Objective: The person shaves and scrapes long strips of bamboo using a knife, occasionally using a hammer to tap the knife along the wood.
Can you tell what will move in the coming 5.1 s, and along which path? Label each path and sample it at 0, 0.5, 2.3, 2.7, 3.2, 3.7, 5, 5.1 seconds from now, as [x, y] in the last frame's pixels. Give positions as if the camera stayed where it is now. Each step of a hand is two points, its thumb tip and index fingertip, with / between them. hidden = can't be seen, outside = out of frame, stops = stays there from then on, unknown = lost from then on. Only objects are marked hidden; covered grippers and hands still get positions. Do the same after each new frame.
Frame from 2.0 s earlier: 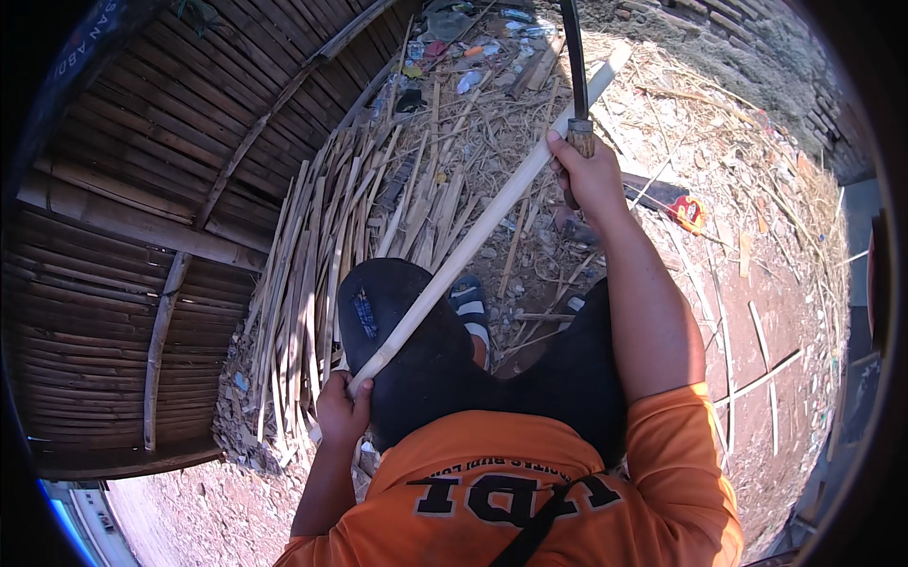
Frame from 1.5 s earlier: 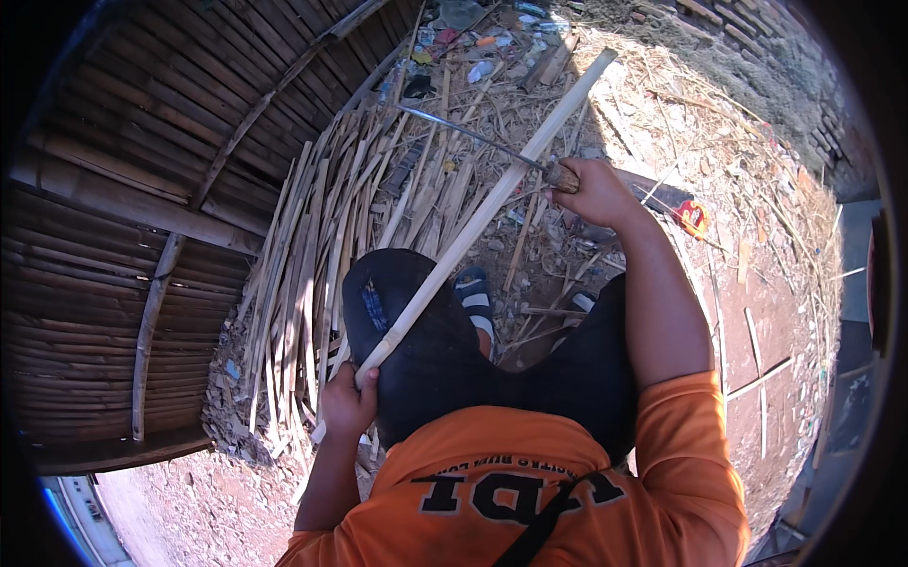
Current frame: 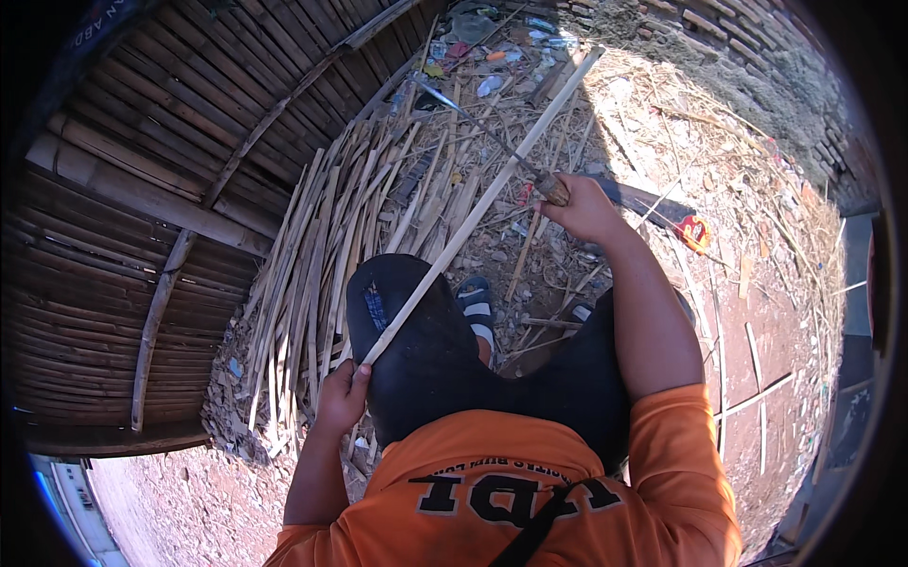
machete with wooden handle: [499, 145] [625, 102] [719, 160] [704, 152] [705, 160] [702, 158] [687, 141] [686, 138]
pale shaved bamboo strip: [480, 210] [418, 166] hidden hidden hidden hidden hidden hidden
brown bamboo strip: hidden hidden hidden hidden [322, 229] [328, 220] [230, 146] [264, 98]
left hand: [367, 365]/[360, 381] [324, 351]/[326, 370] [288, 277]/[269, 267] [345, 286]/[343, 271] [328, 308]/[323, 311] [294, 313]/[288, 313] [100, 197]/[92, 188] [141, 134]/[130, 123]
right hand: [537, 206]/[549, 193] [610, 162]/[619, 168] [704, 202]/[712, 223] [691, 197]/[699, 219] [693, 199]/[700, 219] [686, 200]/[696, 221] [674, 200]/[682, 214] [672, 201]/[681, 217]

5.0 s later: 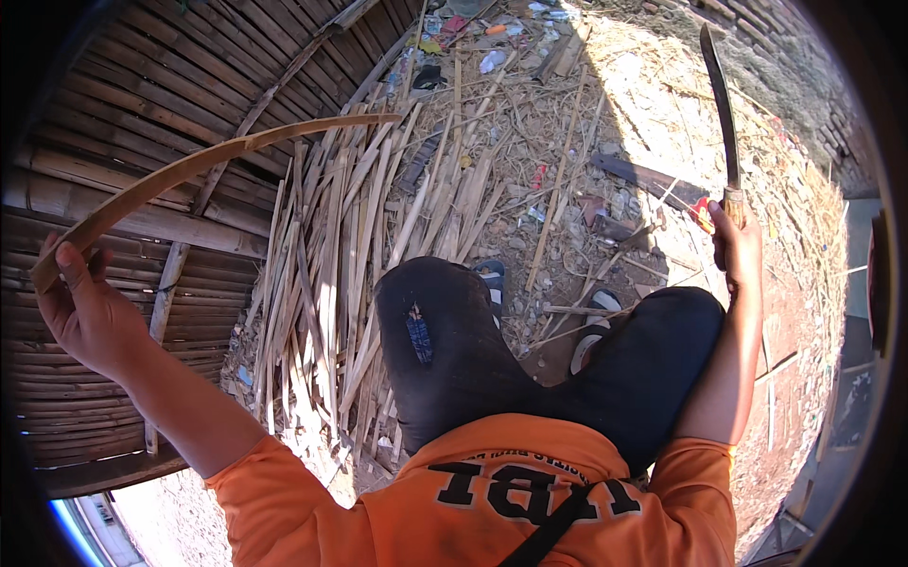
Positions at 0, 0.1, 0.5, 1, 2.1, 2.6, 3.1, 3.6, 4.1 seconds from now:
machete with wooden handle: [728, 142] [730, 141] [754, 118] [686, 48] [664, 56] [592, 47] [386, 46] [239, 94] [351, 45]
brown bamboo strip: [220, 152] [261, 90] [559, 93] [592, 101] [590, 103] [579, 53] [544, 92] [465, 105] [505, 81]
dark-handled hammer: [624, 247] [624, 247] [624, 247] [624, 247] [624, 247] [624, 247] [624, 247] [624, 247] [664, 247]
left hand: [70, 246]/[60, 232] [101, 163]/[90, 148] [553, 22]/[531, 15] [603, 35]/[581, 19] [601, 29]/[585, 17] [625, 163]/[595, 162] [352, 111]/[386, 130] [220, 175]/[271, 165] [305, 122]/[341, 154]
right hand: [713, 202]/[720, 215] [714, 205]/[721, 221] [745, 206]/[719, 200] [705, 163]/[677, 175] [679, 170]/[655, 186] [600, 220]/[650, 122] [709, 196]/[706, 182] [640, 257]/[642, 266] [660, 259]/[658, 265]

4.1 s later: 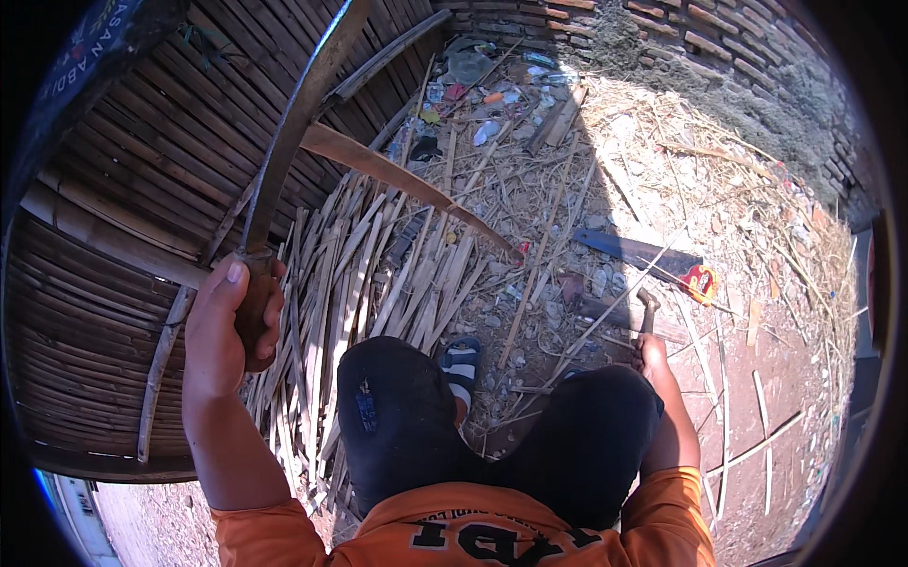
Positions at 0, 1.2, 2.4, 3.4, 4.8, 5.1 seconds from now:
machete with wooden handle: [277, 170] [385, 146] [398, 144] [418, 146] [415, 152] [424, 154]
brown bamboo strip: [418, 189] [447, 154] [437, 236] [452, 235] [450, 237] [460, 234]
dark-handled hammer: [647, 323] [544, 99] hidden outside [621, 75] [618, 95]
left hand: [235, 248]/[277, 262] [321, 256]/[365, 277] [331, 242]/[361, 271] [349, 246]/[377, 272] [355, 245]/[381, 279] [365, 255]/[381, 283]
right hand: [645, 335]/[642, 341] [451, 160]/[484, 168] unknown

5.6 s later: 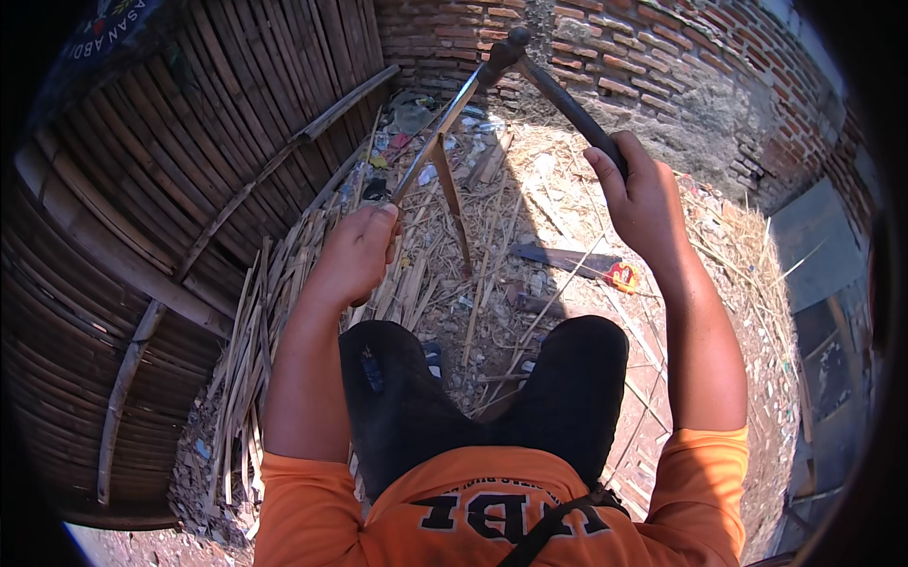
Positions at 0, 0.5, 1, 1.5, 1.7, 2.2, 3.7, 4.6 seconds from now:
machete with wooden handle: [430, 146] [444, 156] [441, 155] [440, 156] [458, 163] [443, 160] [454, 167] [456, 173]
brown bamboo strip: [453, 201] [462, 204] [464, 201] [464, 198] [475, 193] [464, 196] [467, 198] [476, 199]
dark-handled hammer: [563, 101] [584, 79] [548, 148] [573, 86] [531, 144] [591, 83] [556, 113] [545, 146]
left hand: [389, 205]/[392, 239] [400, 205]/[405, 238] [402, 207]/[405, 237] [402, 207]/[405, 237] [413, 211]/[413, 241] [404, 210]/[405, 241] [415, 219]/[416, 248] [419, 218]/[415, 251]
right hand: [589, 151]/[607, 156] [587, 144]/[604, 151] [575, 181]/[589, 185] [587, 139]/[600, 146] [566, 171]/[583, 176] [604, 145]/[618, 152] [572, 165]/[589, 175] [578, 175]/[598, 176]

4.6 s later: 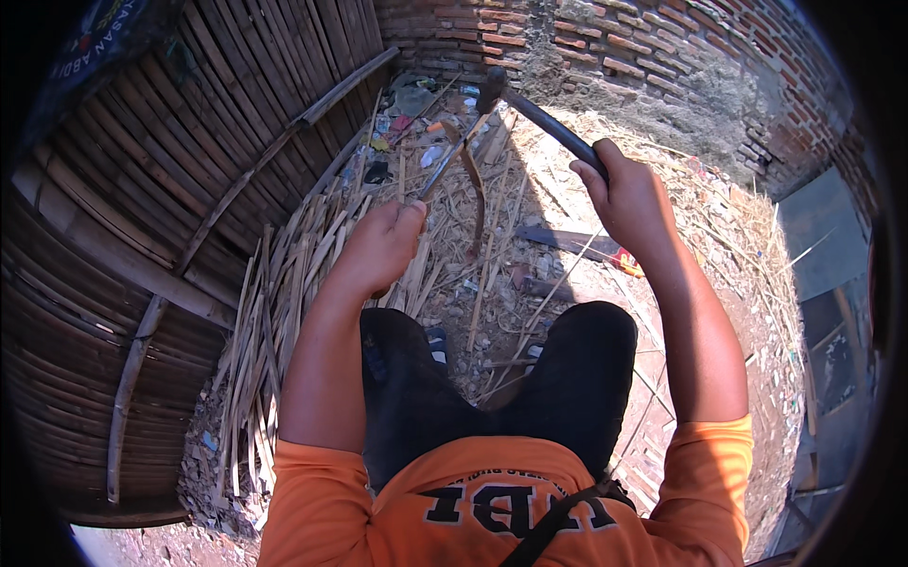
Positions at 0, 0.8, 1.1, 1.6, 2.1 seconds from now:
dark-handled hammer: [548, 123] [558, 115] [565, 110] [591, 73] [555, 112]
left hand: [416, 201]/[413, 236] [435, 203]/[428, 232] [421, 188]/[420, 218] [416, 188]/[414, 218] [425, 190]/[420, 222]
right hand: [583, 154]/[604, 155] [575, 159]/[590, 165] [590, 154]/[605, 153] [602, 119]/[617, 126] [580, 139]/[597, 143]

